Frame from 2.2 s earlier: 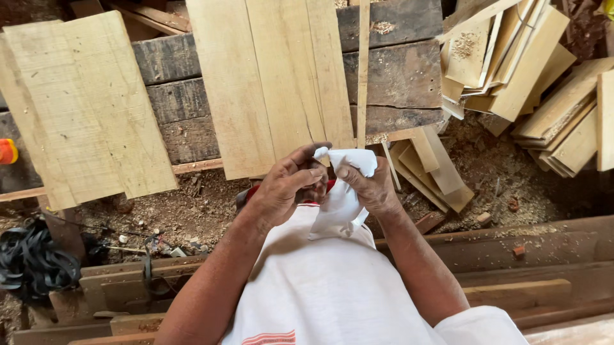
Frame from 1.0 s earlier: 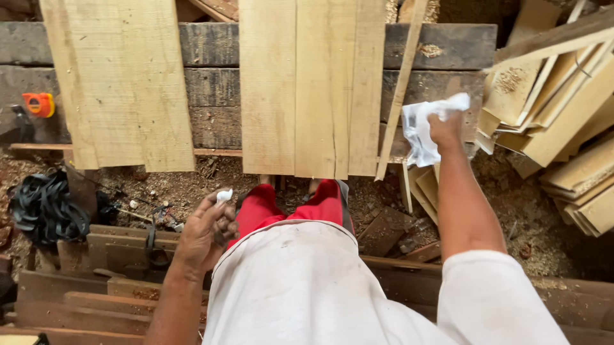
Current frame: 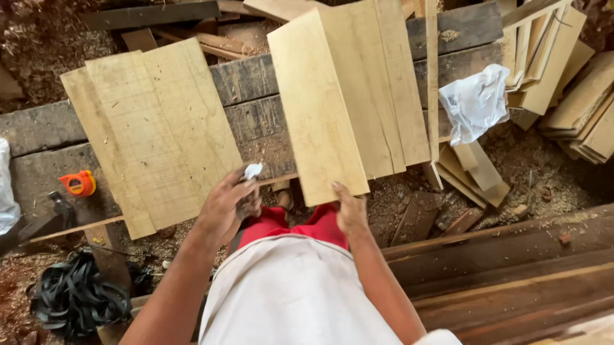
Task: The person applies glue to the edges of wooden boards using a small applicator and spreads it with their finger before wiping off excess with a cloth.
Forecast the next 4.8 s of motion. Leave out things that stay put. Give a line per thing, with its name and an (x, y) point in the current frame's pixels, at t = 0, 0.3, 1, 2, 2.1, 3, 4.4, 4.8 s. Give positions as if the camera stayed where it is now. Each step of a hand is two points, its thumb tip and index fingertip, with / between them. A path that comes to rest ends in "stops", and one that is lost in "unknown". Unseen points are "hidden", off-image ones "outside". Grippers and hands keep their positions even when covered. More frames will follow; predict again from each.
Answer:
wide pale wooden board: (318, 108) (317, 178) (326, 177) (305, 174) (304, 173) (297, 174) (297, 170) (289, 166)
left hand: (252, 183)/(254, 166) (253, 137)/(253, 109) (261, 128)/(252, 89) (242, 119)/(249, 98) (234, 116)/(243, 94) (250, 137)/(251, 110) (229, 109)/(231, 86) (249, 138)/(255, 147)
right hand: (330, 185)/(340, 176) (382, 249)/(389, 229) (398, 261)/(427, 254) (382, 250)/(386, 236) (382, 249)/(385, 232) (377, 248)/(380, 231) (377, 247)/(381, 228) (369, 245)/(372, 225)

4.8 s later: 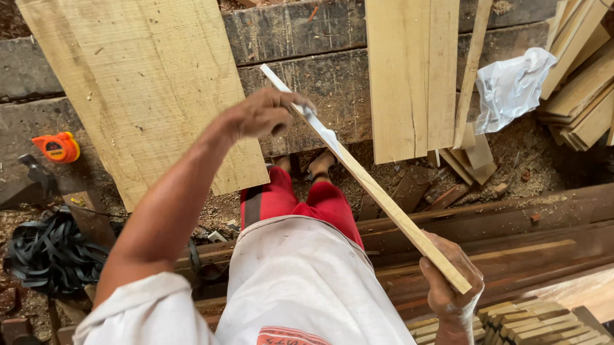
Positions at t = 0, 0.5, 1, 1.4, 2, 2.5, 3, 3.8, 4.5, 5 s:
wide pale wooden board: (363, 177) (362, 179) (372, 188) (381, 194) (377, 183) (386, 185) (395, 196) (392, 193) (381, 187) (379, 160)
left hand: (290, 121)/(297, 133) (325, 160)/(337, 130) (369, 210)/(381, 177) (361, 214)/(372, 193) (310, 146)/(323, 120) (292, 112)/(308, 82) (379, 216)/(405, 192) (428, 274)/(451, 238) (454, 300)/(484, 275) (347, 246)/(349, 216)
right hand: (423, 257)/(428, 237) (422, 261)/(428, 240) (426, 260)/(459, 269) (434, 257)/(437, 242) (429, 255)/(432, 237) (430, 256)/(436, 239) (444, 255)/(444, 243) (439, 255)/(442, 244) (426, 255)/(428, 241) (418, 236)/(421, 221)

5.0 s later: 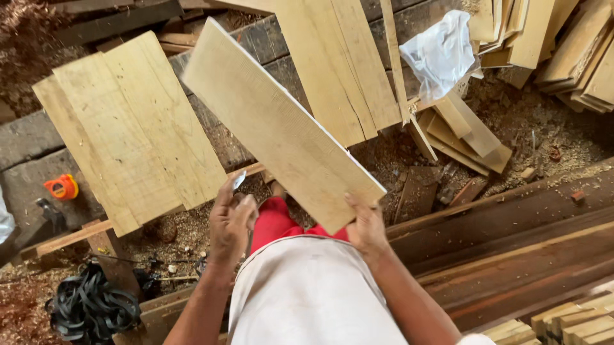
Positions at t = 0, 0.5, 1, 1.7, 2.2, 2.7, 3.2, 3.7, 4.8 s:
white plastic glue bag: (439, 55) (439, 55) (439, 55) (434, 52) (443, 48) (434, 55) (474, 34) (412, 82) (345, 113)
wide pale wooden board: (280, 127) (271, 87) (272, 81) stops
left hand: (247, 200)/(242, 171) (198, 188)/(204, 183) (212, 167)/(220, 157) (309, 153)/(302, 141) (333, 139)/(321, 131) (343, 134)/(332, 128) (343, 111)/(339, 95) (408, 64)/(399, 38) (323, 97)/(326, 82)
right hand: (343, 193)/(348, 181) (303, 153)/(299, 146) (304, 161)/(310, 172) (463, 30)/(472, 45) (461, 39)/(474, 35) (434, 25)/(457, 45) (510, 1)/(495, 13) (407, 74)/(406, 83) (334, 97)/(336, 105)

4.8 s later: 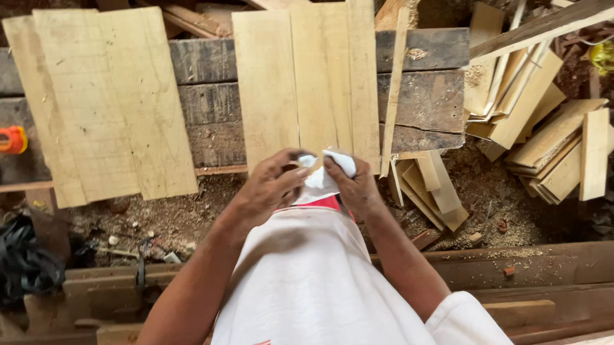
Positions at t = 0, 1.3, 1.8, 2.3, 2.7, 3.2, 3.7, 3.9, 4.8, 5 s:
white plastic glue bag: (324, 178) (306, 127) (303, 116) (301, 129) stops
narrow pale wooden board: (364, 84) (411, 97) (422, 127) (435, 163) (437, 163) (443, 161) (442, 160) (442, 159) (442, 155) (439, 154)
left hand: (305, 171)/(313, 154) (315, 168)/(314, 154) (335, 128)/(338, 118) (319, 111)/(312, 90) (335, 110)/(327, 84) (353, 125)/(339, 95) (326, 109)/(330, 89) (322, 103)/(332, 84) (373, 127)/(379, 108) (382, 129)/(387, 110)
right hand: (318, 162)/(318, 167) (433, 162)/(437, 156) unknown

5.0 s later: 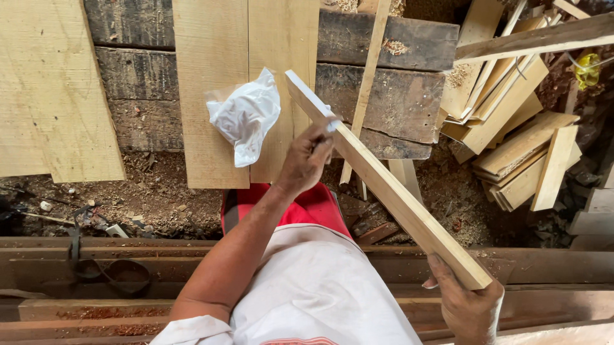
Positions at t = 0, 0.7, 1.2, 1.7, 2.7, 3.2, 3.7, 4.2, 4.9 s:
narrow pale wooden board: (385, 180) (381, 186) (380, 184) (377, 190) (349, 210) (345, 213) (352, 211) (352, 213) (345, 206)
left hand: (328, 139)/(337, 116) (321, 123)/(337, 125) (342, 159)/(354, 145) (359, 182)/(367, 143) (313, 198)/(321, 160) (323, 188)/(344, 189) (345, 239)/(366, 209) (342, 297)/(377, 262) (355, 316)/(390, 298)
right hand: (430, 258)/(434, 267) (426, 263)/(433, 253) (424, 262)/(431, 251) (410, 255)/(424, 241) (370, 293)/(380, 277) (368, 299)/(382, 277) (374, 294)/(383, 282) (374, 294)/(381, 283) (367, 289)/(371, 282)

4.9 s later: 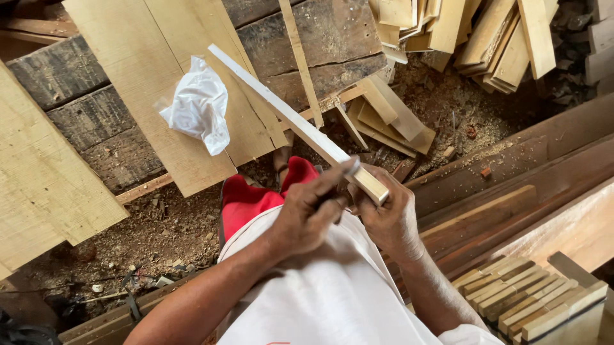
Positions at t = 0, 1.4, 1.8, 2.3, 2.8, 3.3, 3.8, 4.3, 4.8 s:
narrow pale wooden board: (297, 124) (305, 124) (310, 120) (279, 48) (255, 38) (252, 38) (253, 44) stops
left hand: (340, 202)/(357, 166) (242, 101)/(249, 73) (367, 198)/(397, 164) (256, 164)/(252, 135) (231, 201)/(226, 188) (234, 189)/(228, 175) (226, 201)/(219, 189) (199, 195)/(190, 181) (57, 266)/(55, 249)
right hand: (355, 187)/(356, 179) (362, 180)/(366, 172) (364, 178)/(365, 167) (332, 130)/(328, 113) (313, 126)/(287, 108) (295, 123)/(284, 98) (268, 78)/(269, 44) (262, 78)/(267, 45) (226, 116)/(225, 106)

